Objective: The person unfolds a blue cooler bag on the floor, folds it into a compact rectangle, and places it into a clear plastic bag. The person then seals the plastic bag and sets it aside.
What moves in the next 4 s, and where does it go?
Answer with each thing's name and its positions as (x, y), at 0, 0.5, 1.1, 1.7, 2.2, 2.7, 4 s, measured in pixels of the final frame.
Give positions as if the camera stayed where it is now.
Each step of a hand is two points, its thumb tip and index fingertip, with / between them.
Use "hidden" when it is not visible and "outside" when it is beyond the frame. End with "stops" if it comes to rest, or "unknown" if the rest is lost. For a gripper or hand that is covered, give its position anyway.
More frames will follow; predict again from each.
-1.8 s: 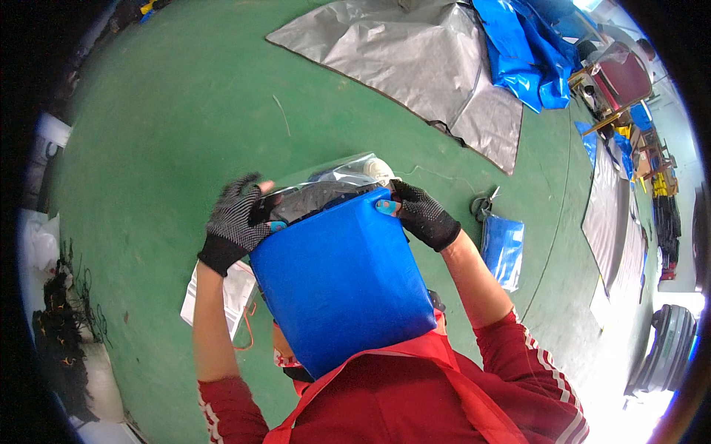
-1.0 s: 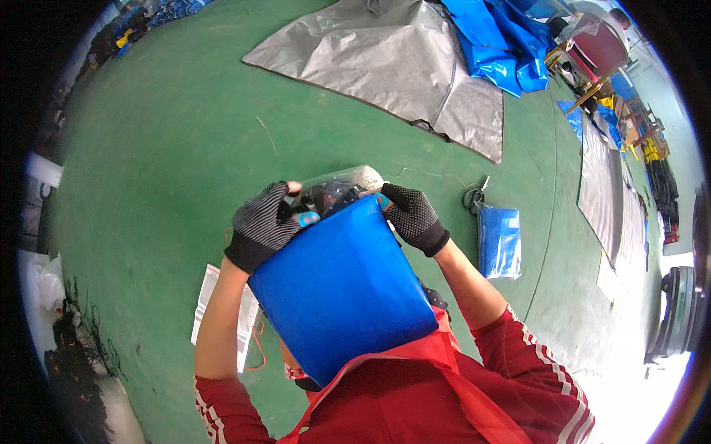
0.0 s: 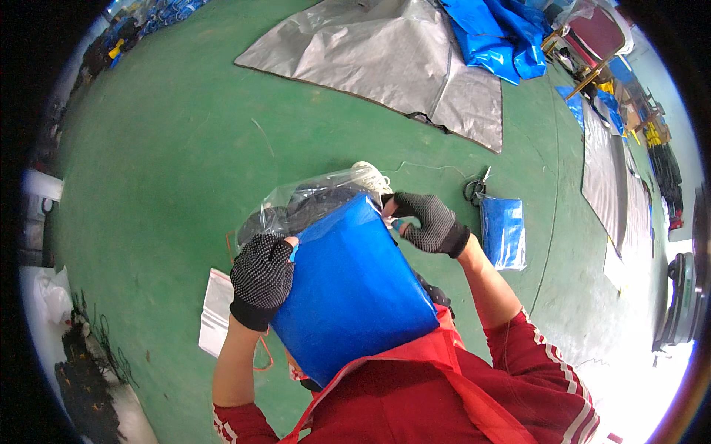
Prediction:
blue tarp cooler bag: (353, 289) (342, 296) (334, 303) (340, 301) (346, 298) stops
clear plastic bag: (317, 205) (310, 218) (304, 215) (307, 217) (327, 205) (315, 208) (313, 203)
left hand: (285, 257)/(292, 239) (288, 269)/(287, 251) (248, 275)/(244, 257) (283, 259)/(282, 243) (284, 248)/(290, 236) (269, 253)/(279, 246) (273, 248)/(277, 242)
right hand: (398, 225)/(386, 213) (375, 251)/(368, 246) (307, 262)/(284, 246) (291, 255)/(277, 242) (295, 227)/(281, 227) (285, 234)/(290, 226) (277, 239)/(277, 231)

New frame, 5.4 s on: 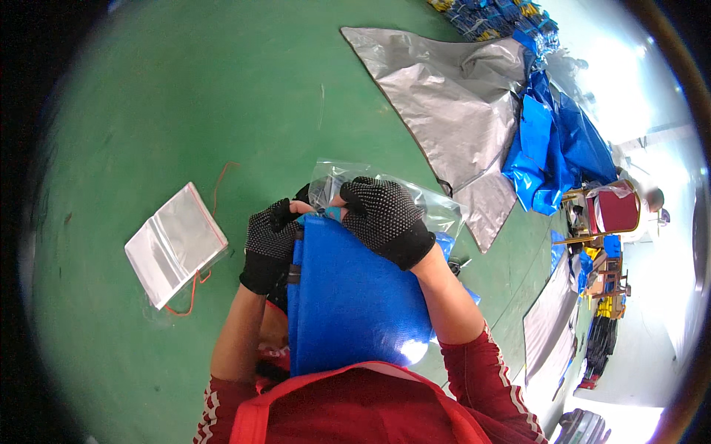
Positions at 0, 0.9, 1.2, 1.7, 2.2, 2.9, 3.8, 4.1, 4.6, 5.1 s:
blue tarp cooler bag: (361, 300) (345, 305) (345, 302) (350, 300) (349, 299) (354, 304) stops
clear plastic bag: (387, 202) (346, 196) (349, 193) (358, 196) (361, 197) (363, 202) (348, 207) (352, 211) (350, 221) (357, 206)
left hand: (300, 222)/(312, 212) (272, 255)/(270, 243) (282, 246)/(279, 237) (287, 238)/(284, 229) (278, 240)/(280, 233) (286, 240)/(288, 227) (274, 277)/(271, 253) (272, 271)/(271, 252) (271, 278)/(266, 256) (272, 253)/(269, 234)
right hand: (342, 214)/(338, 204) (306, 263)/(299, 237) (304, 254)/(303, 230) (310, 250)/(306, 228) (313, 251)/(308, 234) (313, 253)/(305, 233) (310, 285)/(295, 270) (319, 274)/(305, 251) (300, 279)/(306, 269) (311, 255)/(309, 245)

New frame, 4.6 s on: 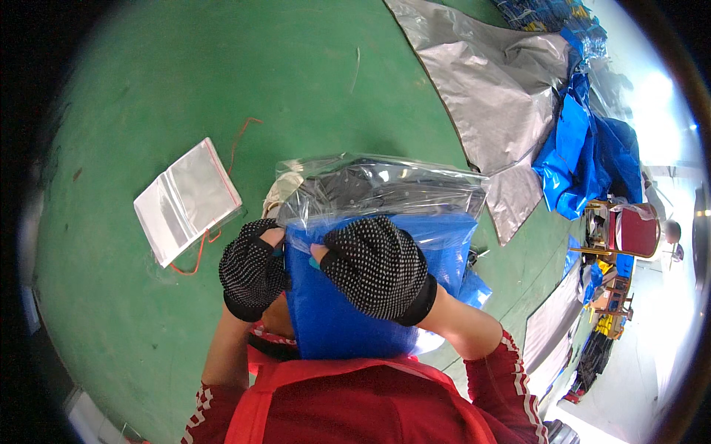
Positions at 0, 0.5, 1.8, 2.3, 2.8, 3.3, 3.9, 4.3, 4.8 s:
clear plastic bag: (381, 200) (390, 184) (401, 178) (396, 178) (398, 182) (400, 185) (381, 197) (382, 193) (375, 195)
left hand: (283, 251)/(280, 228) (288, 223)/(286, 202) (304, 192)/(318, 176) (295, 208)/(299, 204) (299, 188)/(304, 191) (296, 207)/(299, 199) (275, 235)/(276, 227) (276, 236)/(277, 230) (268, 239)/(271, 235)
right hand: (317, 261)/(324, 250) (332, 234)/(331, 222) (349, 187)/(350, 167) (345, 214)/(334, 190) (338, 208)/(335, 186) (350, 207)/(345, 185) (322, 242)/(318, 226) (312, 235)/(304, 212) (295, 248)/(287, 228)

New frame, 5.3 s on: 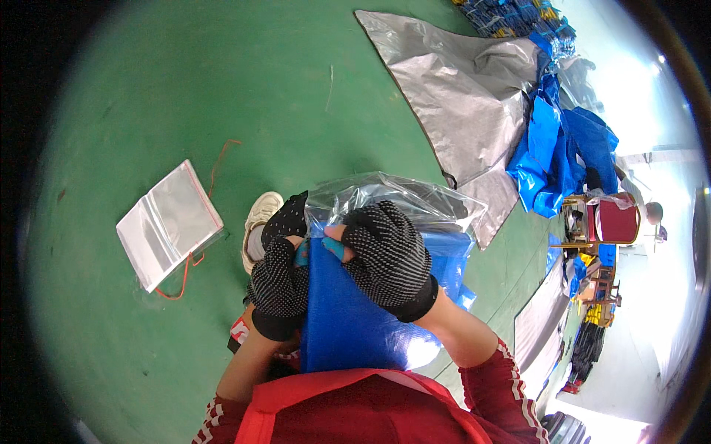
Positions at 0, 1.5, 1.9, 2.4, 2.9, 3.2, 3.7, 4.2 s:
blue tarp cooler bag: (381, 305) (369, 302) (364, 298) (380, 306) (385, 284) (413, 265) (438, 167) (401, 186)
clear plastic bag: (394, 213) (378, 232) (371, 223) (356, 216) (336, 142) (281, 16) (205, 179) (211, 171)
left hand: (315, 251)/(304, 238) (310, 269)/(293, 237) (297, 236)/(293, 208) (264, 212)/(273, 190) (300, 116)/(294, 97) (220, 28)/(224, 18) (190, 203)/(193, 200) (319, 179)/(334, 156)
right hand: (338, 250)/(329, 228) (416, 323)/(410, 297) (431, 293)/(417, 278) (432, 285)/(433, 265) (401, 304)/(415, 250) (449, 274)/(464, 251) (467, 161)/(469, 164) (433, 168)/(422, 177)

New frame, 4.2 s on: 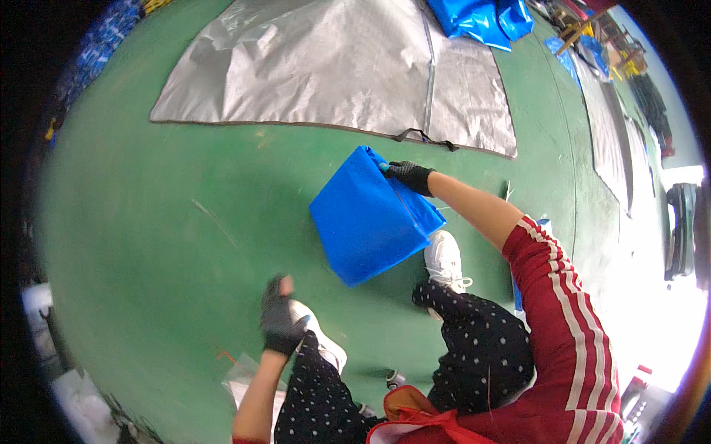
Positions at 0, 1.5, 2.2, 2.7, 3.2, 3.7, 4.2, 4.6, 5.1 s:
blue tarp cooler bag: (372, 216) (379, 196) (405, 223) (395, 240) (378, 237) (368, 239) (349, 245) (338, 244) (409, 221)
left hand: (304, 321)/(288, 291) (204, 268)/(220, 253) (307, 329)/(307, 310) (355, 325)/(370, 293) (349, 314)/(367, 296) (329, 310)/(331, 284) (223, 315)/(222, 315) (238, 310)/(229, 297) (386, 254)/(376, 256)
right hand: (377, 162)/(380, 173) (475, 192)/(497, 171) (487, 256)/(488, 250) (489, 277)/(479, 254) (490, 264)/(478, 251) (490, 277)/(478, 252) (350, 291)/(317, 252) (348, 300)/(315, 261) (363, 292)/(350, 271)

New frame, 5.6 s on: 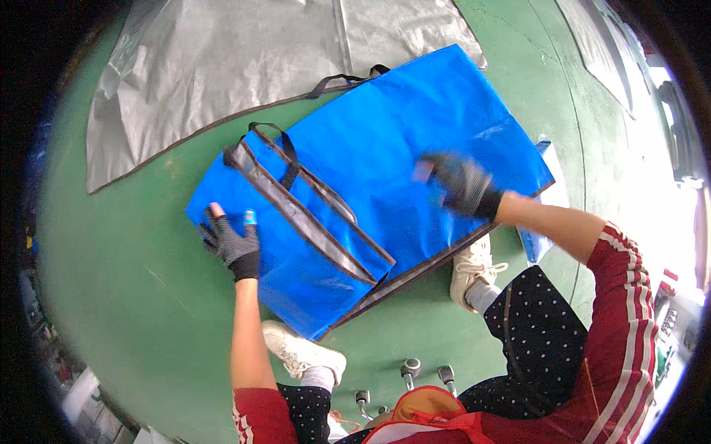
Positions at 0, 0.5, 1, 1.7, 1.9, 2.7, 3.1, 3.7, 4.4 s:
blue tarp cooler bag: (367, 189) (381, 190) (332, 202) (333, 220) (332, 220) (300, 254) (294, 235) (281, 228) (300, 248)
left hand: (252, 205)/(212, 197) (342, 222)/(300, 192) (373, 202)/(330, 183) (377, 238)/(343, 212) (375, 243)/(350, 208) (247, 380)/(243, 329) (295, 341)/(289, 322) (264, 307)/(242, 300) (210, 234)/(187, 218)
right hand: (444, 197)/(434, 171) (507, 112)/(501, 111) (396, 188)/(384, 127) (358, 172)/(362, 131) (386, 125)/(409, 100) (425, 293)/(400, 289) (398, 243)/(408, 237) (362, 200)/(367, 158) (329, 100)/(328, 82)

